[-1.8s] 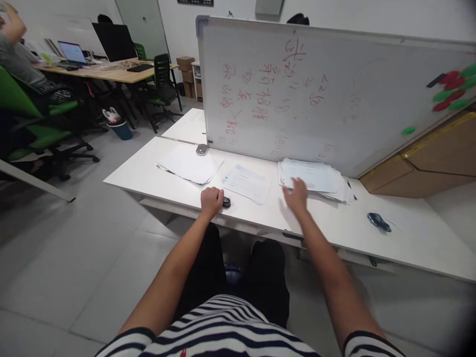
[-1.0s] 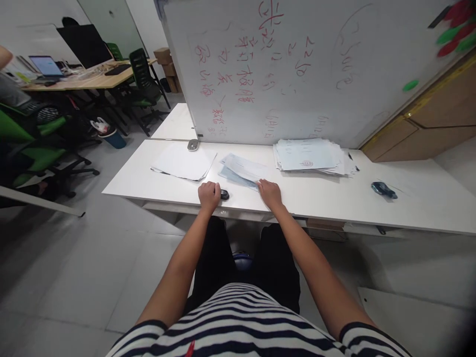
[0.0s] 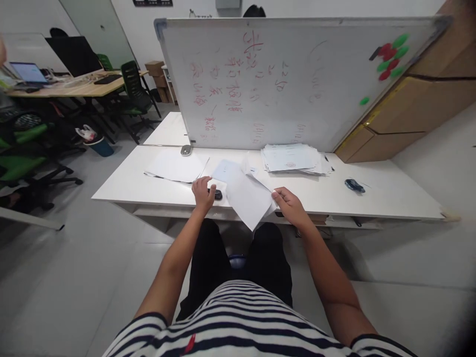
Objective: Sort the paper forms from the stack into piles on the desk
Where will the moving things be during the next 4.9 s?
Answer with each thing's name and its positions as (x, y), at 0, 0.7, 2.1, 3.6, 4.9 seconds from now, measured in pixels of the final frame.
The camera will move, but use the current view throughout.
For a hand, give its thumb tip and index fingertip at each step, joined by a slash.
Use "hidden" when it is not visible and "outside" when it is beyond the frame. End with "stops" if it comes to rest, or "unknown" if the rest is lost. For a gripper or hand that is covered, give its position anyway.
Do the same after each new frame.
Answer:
set of paper forms: (251, 196) (254, 210) (249, 194) (247, 212) (234, 210)
left hand: (215, 185)/(213, 180) (232, 204)/(231, 199) (233, 202)/(231, 200) (214, 192)/(213, 186) (212, 190)/(212, 190)
right hand: (274, 194)/(272, 198) (286, 200)/(277, 199) (266, 199)/(268, 198) (265, 221)/(263, 217) (251, 214)/(248, 215)

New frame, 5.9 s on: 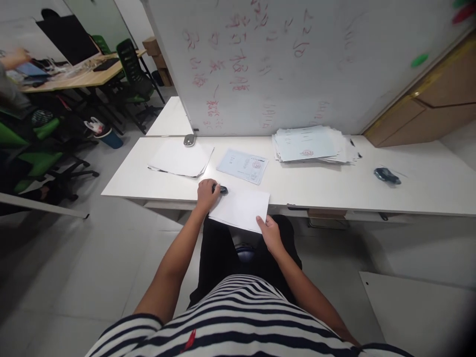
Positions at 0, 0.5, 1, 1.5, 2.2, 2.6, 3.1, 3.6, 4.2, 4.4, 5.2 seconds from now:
set of paper forms: (240, 206) (241, 210) (241, 209) (272, 207) (299, 148) (305, 141) stops
right hand: (259, 217)/(256, 215) (257, 219)/(255, 215) (258, 218)/(255, 217) (290, 222)/(288, 216) (320, 155)/(318, 158) (276, 163)/(283, 152) (251, 176)/(252, 170) (247, 177)/(253, 169) (245, 176)/(256, 162) (248, 175)/(254, 166) (246, 177)/(252, 172)

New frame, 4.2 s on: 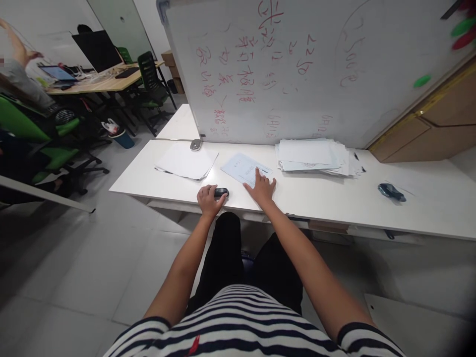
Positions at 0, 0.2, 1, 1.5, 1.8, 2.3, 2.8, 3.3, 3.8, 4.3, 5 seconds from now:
set of paper forms: (245, 170) (245, 170) (245, 170) (245, 170) (245, 170) (245, 170) (245, 170) (245, 170) (249, 170) (249, 171) (267, 212)
left hand: (225, 194)/(216, 186) (224, 194)/(216, 186) (224, 194)/(216, 186) (224, 194)/(216, 186) (224, 194)/(216, 186) (253, 203)/(251, 189) (256, 198)/(252, 184) (253, 197)/(249, 185) (253, 197)/(249, 186) (253, 198)/(251, 187) (242, 187)/(237, 178)
right hand: (246, 182)/(257, 169) (248, 181)/(255, 173) (247, 183)/(254, 179) (247, 184)/(252, 181) (248, 183)/(254, 179) (254, 179)/(264, 173) (254, 180)/(265, 174) (253, 184)/(261, 176) (252, 185)/(255, 176) (265, 184)/(263, 180) (292, 204)/(299, 209)

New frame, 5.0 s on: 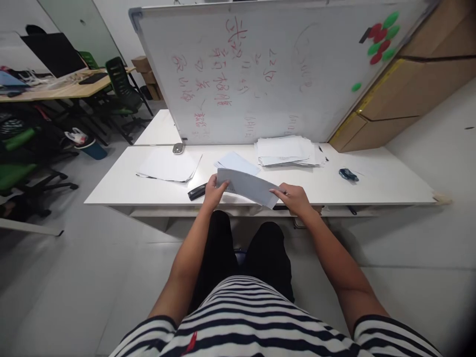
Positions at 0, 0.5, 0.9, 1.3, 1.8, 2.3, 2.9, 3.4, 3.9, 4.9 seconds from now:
set of paper forms: (248, 188) (264, 204) (262, 205) (278, 214) (280, 207) (270, 207) (240, 189) (243, 194) (244, 207) (228, 208)
pale blue and white paper forms: (245, 184) (242, 183) (237, 176) (236, 156) (221, 170) stops
left hand: (228, 182)/(222, 176) (224, 186)/(225, 188) (216, 182)/(219, 184) (238, 175)/(239, 170) (252, 195)/(244, 181) (240, 196)/(236, 200) (227, 190)/(223, 182) (223, 190)/(216, 184) (210, 195)/(208, 190) (215, 180)/(210, 172)
right hand: (272, 191)/(278, 196) (272, 193)/(269, 190) (279, 198)/(277, 196) (295, 214)/(294, 211) (295, 217)/(292, 213) (283, 210)/(284, 208) (251, 192)/(253, 189) (257, 202)/(258, 200) (257, 213)/(258, 211) (241, 213)/(241, 211)

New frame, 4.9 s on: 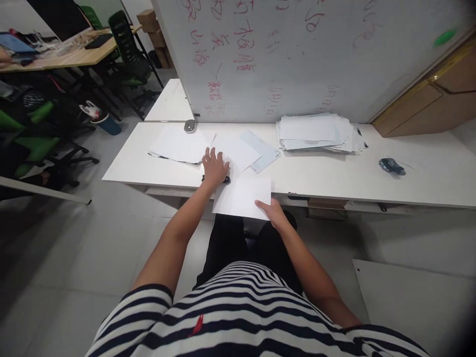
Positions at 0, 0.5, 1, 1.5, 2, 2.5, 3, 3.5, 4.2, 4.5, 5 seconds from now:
set of paper forms: (243, 195) (246, 194) (284, 189) (315, 125) (309, 131) stops
pale blue and white paper forms: (238, 154) (238, 154) (238, 154) (238, 154) (236, 154) (240, 153) (260, 148) (261, 149) (263, 150) (260, 150) (257, 151)
left hand: (229, 163)/(224, 154) (221, 171)/(219, 165) (224, 174)/(217, 171) stops
right hand: (256, 201)/(256, 198) (262, 199)/(261, 197) (302, 197)/(301, 196) (330, 126)/(342, 119) (235, 175)/(242, 160) (239, 171)/(240, 173) (258, 170)/(258, 169) (256, 172)/(258, 166) (255, 172)/(255, 168) (258, 173)/(255, 169) (261, 174)/(256, 170)

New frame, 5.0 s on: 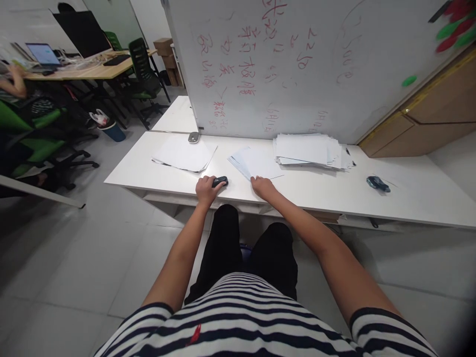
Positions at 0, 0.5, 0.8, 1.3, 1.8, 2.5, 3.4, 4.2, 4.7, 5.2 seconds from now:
pale blue and white paper forms: (256, 163) (250, 162) (255, 169) (266, 190) (256, 184) (252, 181) (249, 185) (223, 188) (252, 185) (261, 188)
left hand: (223, 183)/(216, 180) (223, 182)/(216, 179) (222, 181)/(215, 176) (247, 177)/(247, 176) (236, 182)/(236, 179) (227, 176)/(229, 181) (223, 186)/(222, 184) (201, 191)/(200, 188) (235, 183)/(231, 175) (229, 183)/(225, 173)
right hand: (259, 185)/(254, 181) (261, 183)/(258, 182) (273, 187)/(272, 181) (301, 186)/(309, 181) (276, 190)/(275, 187) (279, 199)/(276, 193) (284, 197)/(284, 208) (266, 176)/(268, 169) (273, 186)/(275, 179) (279, 200)/(276, 198)

